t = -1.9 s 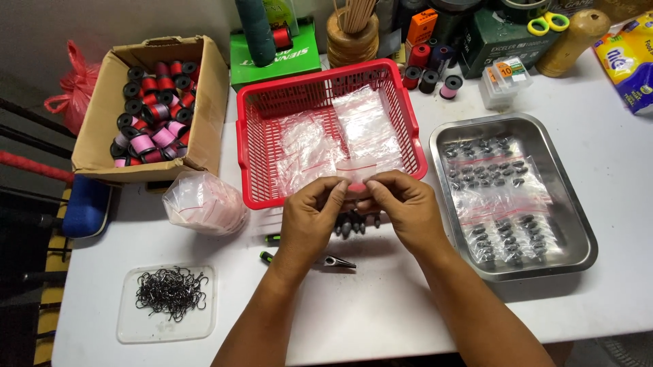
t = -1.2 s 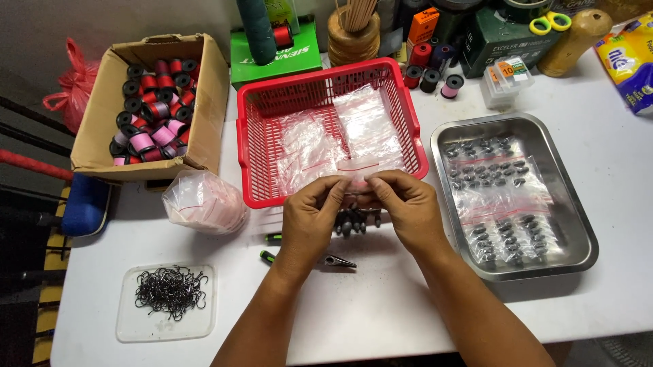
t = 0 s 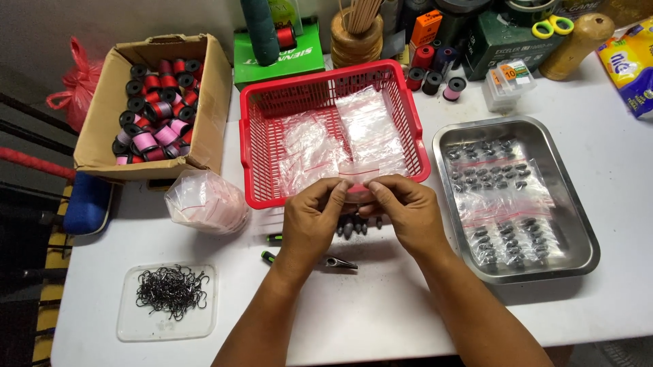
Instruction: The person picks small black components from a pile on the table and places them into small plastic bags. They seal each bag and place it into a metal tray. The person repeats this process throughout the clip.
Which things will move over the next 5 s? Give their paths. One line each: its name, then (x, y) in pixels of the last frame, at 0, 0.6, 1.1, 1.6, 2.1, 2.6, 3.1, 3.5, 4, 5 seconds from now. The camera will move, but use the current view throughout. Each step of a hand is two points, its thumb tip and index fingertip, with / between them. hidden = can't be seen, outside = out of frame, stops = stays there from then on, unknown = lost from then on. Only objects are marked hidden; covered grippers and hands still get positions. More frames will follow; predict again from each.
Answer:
left hand: (346, 179)/(355, 182) (345, 176)/(355, 180) (358, 190)/(360, 183) (351, 181)/(360, 181) (351, 181)/(360, 182) (356, 191)/(358, 186) (350, 184)/(359, 186) (348, 182)/(357, 185) (347, 182)/(357, 184) (342, 182)/(353, 184)
right hand: (371, 186)/(365, 185) (372, 184)/(363, 182) (362, 196)/(358, 185) (372, 184)/(364, 183) (375, 184)/(365, 183) (369, 191)/(362, 187) (370, 188)/(362, 186) (370, 186)/(362, 186) stops

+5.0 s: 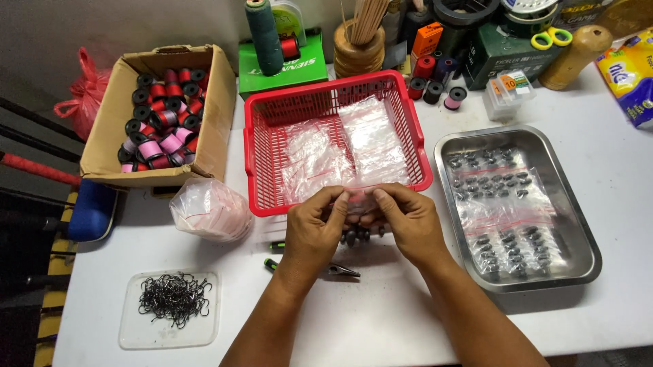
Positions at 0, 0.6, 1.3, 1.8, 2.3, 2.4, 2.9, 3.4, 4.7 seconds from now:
small zip bag of black sinkers: (360, 205) (361, 205) (366, 210) (363, 207) (361, 208) (362, 209) (360, 209) (361, 202) (343, 197)
left hand: (345, 190)/(356, 193) (354, 196)/(363, 198) (362, 204)/(373, 204) (357, 199)/(359, 199) (365, 203)/(365, 200) (365, 203)/(365, 201) (360, 201)/(362, 202) (351, 199)/(352, 199) (344, 195)/(342, 195)
right hand: (377, 192)/(365, 191) (373, 197)/(367, 193) (370, 200)/(367, 198) (370, 199)/(369, 195) (369, 205)/(366, 201) (370, 207)/(366, 202) (367, 206)/(363, 203) (399, 180)/(384, 164) (435, 139)/(452, 98)

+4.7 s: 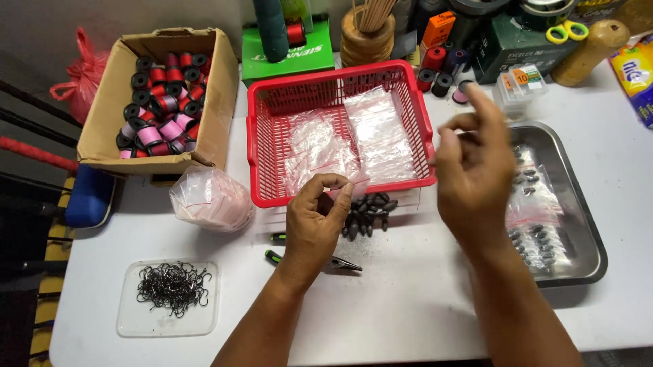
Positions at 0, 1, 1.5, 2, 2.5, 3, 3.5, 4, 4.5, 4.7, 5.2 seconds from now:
small zip bag of black sinkers: (349, 191) (360, 201) (365, 209) (372, 206) (386, 209) (387, 210) (365, 214) (375, 215) (397, 295) (401, 305) (573, 228)
left hand: (350, 189)/(348, 189) (360, 189)/(358, 191) (355, 190)/(356, 197) (364, 197)/(364, 200) (384, 203)/(379, 207) (377, 206)/(383, 210) (375, 225)/(370, 200) (392, 235)/(387, 211) (384, 296)/(392, 284) (394, 305)/(401, 294) (323, 328)/(319, 308)
right hand: (448, 134)/(467, 90) (366, 196)/(361, 190) (373, 206)/(359, 195) (383, 202)/(373, 193) (390, 210)/(383, 208) (401, 212)/(385, 207) (362, 227)/(360, 201) (381, 206)/(376, 195) (406, 302)/(401, 295) (413, 310)/(404, 306) (600, 249)/(564, 224)

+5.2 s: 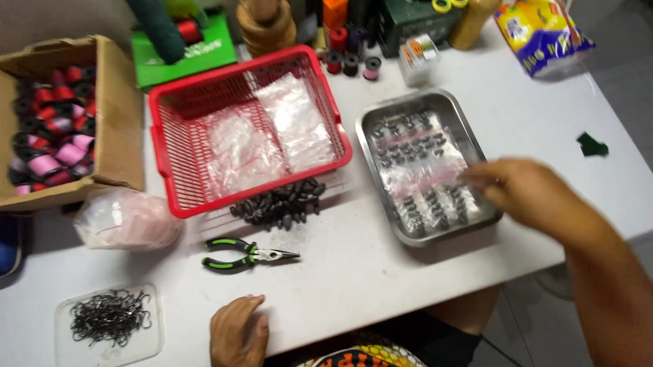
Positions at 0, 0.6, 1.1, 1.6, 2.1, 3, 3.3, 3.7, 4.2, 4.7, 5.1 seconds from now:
small zip bag of black sinkers: (464, 180) (469, 141) (478, 144) (472, 146) (447, 150) (440, 141) stops
left hand: (264, 318)/(258, 301) (308, 300)/(305, 285) (420, 151)/(431, 149) (422, 153)/(424, 154) (430, 164)/(432, 162) (375, 241)/(381, 233) (347, 296)/(352, 283) (326, 292)/(332, 282) (310, 286)/(315, 278) (273, 279)/(273, 257) (247, 256)/(244, 253)
right hand: (488, 194)/(460, 178) (482, 137)/(469, 136) (494, 141)/(481, 137) (480, 143)/(466, 138) (462, 167)/(451, 153) (449, 169)/(446, 155) (447, 172)/(444, 155) (443, 173)/(438, 158) (443, 178)/(437, 158) (404, 167)/(400, 143) (315, 193)/(306, 172)

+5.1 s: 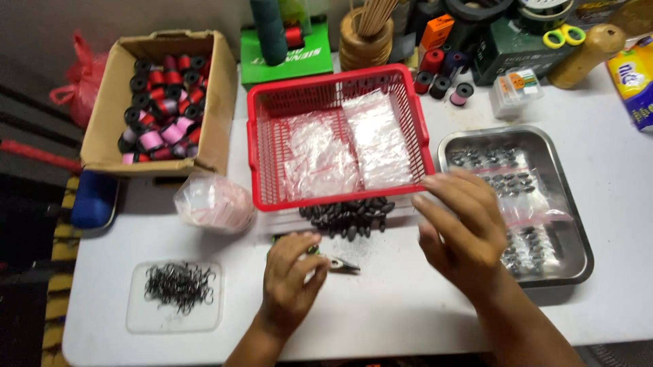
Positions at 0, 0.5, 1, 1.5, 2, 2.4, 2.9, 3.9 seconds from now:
left hand: (325, 264)/(322, 260) (308, 260)/(307, 251) (339, 234)/(340, 229) (329, 220)/(337, 214) (341, 224)/(350, 216) (348, 228)/(355, 222) (354, 224)/(356, 202) (346, 205)/(359, 191)
right hand: (424, 224)/(416, 201) (379, 270)/(379, 268) (406, 209)/(398, 206) (403, 225)/(398, 220) (383, 228)/(382, 229) (381, 227)/(380, 228) (403, 227)/(397, 226) (361, 225)/(352, 228)

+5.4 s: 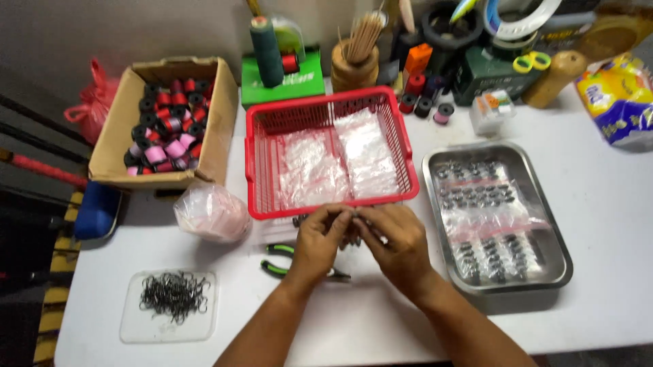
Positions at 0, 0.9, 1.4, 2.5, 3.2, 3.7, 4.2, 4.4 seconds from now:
small bunch of black sinkers: (352, 220) hidden hidden hidden (261, 211) (275, 190) (288, 169) (298, 167)
empty small clear zip bag: hidden hidden hidden hidden (305, 160) (308, 156) (355, 143) (354, 148)
left hand: (348, 213)/(355, 212) (337, 205)/(339, 204) (338, 206)/(341, 202) (316, 220)/(319, 214) (271, 206)/(268, 203) (269, 198)/(283, 196) (309, 163)/(293, 176) (321, 168)/(306, 174)
right hand: (355, 221)/(356, 212) (428, 198)/(465, 148) (432, 196)/(469, 148) (442, 194)/(430, 182) (319, 177)/(317, 174) (331, 155)/(324, 159) (380, 133)/(344, 142) (368, 153)/(362, 149)

